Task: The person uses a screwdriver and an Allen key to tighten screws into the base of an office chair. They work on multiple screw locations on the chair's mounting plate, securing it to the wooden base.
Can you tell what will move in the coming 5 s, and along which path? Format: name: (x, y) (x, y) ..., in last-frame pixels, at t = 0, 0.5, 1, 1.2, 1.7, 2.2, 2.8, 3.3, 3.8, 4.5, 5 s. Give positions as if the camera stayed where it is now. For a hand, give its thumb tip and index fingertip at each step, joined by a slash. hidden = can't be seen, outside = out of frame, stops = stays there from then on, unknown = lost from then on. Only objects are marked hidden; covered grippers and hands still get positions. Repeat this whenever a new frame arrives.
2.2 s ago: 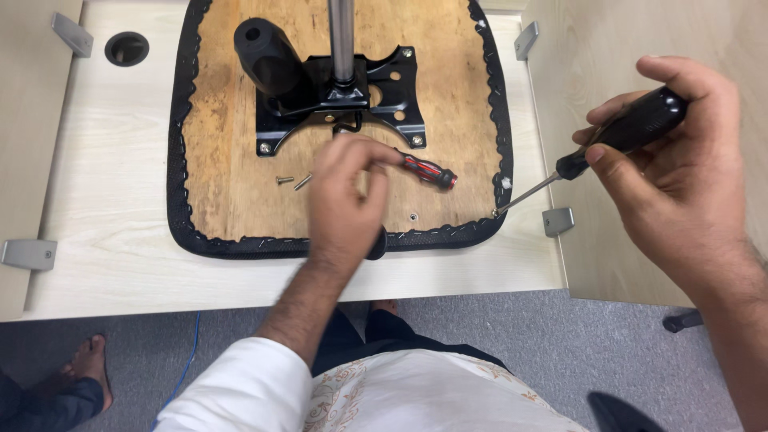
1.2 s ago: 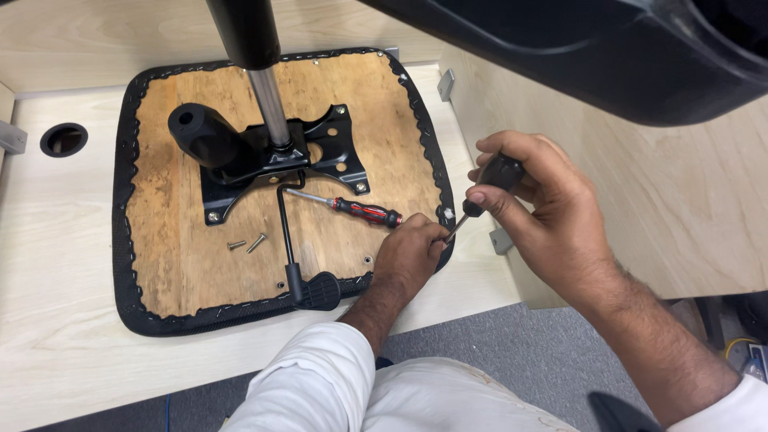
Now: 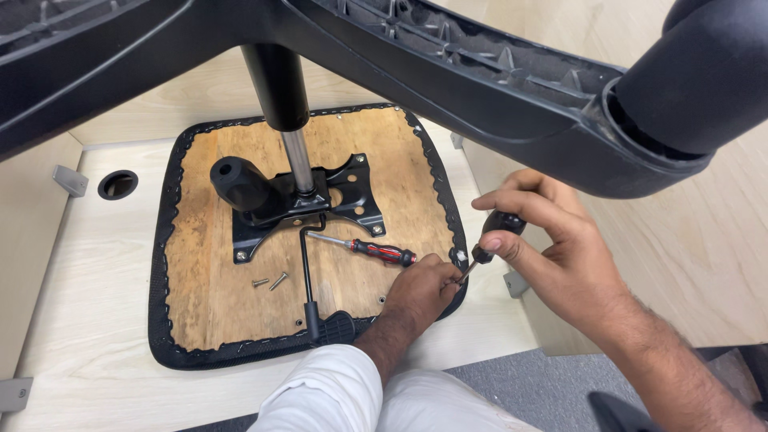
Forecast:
black-handled screwdriver: (491, 241) (505, 231) (500, 234) (491, 248) (499, 249) (496, 242) (493, 248) (498, 245) (504, 241) (507, 239) (498, 236)
right hand: (481, 244)/(478, 207) (527, 217)/(514, 177) (520, 223)/(510, 177) (500, 240)/(488, 204) (501, 242)/(494, 215) (515, 231)/(502, 203) (501, 236)/(492, 212) (504, 238)/(500, 207) (520, 222)/(508, 199) (513, 230)/(513, 191) (512, 222)/(500, 194)

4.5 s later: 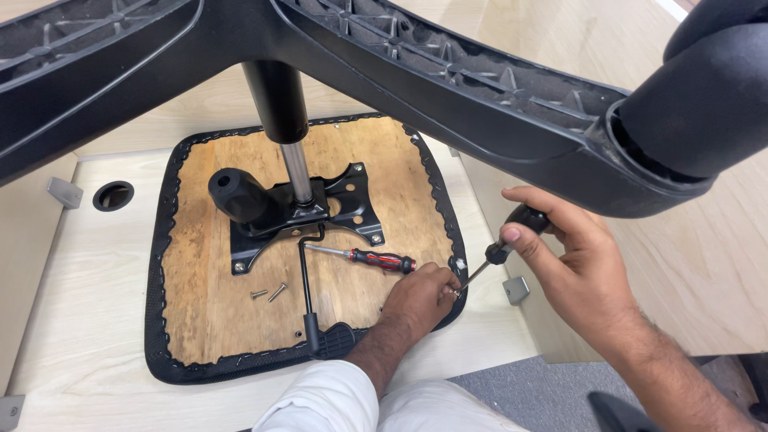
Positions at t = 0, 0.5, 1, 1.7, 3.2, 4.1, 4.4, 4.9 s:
right hand: (509, 238)/(509, 199) (508, 231)/(496, 202) (514, 224)/(507, 183) (511, 234)/(503, 200) (516, 232)/(499, 200) (507, 225)/(494, 196) (495, 234)/(486, 209) (504, 229)/(490, 193)

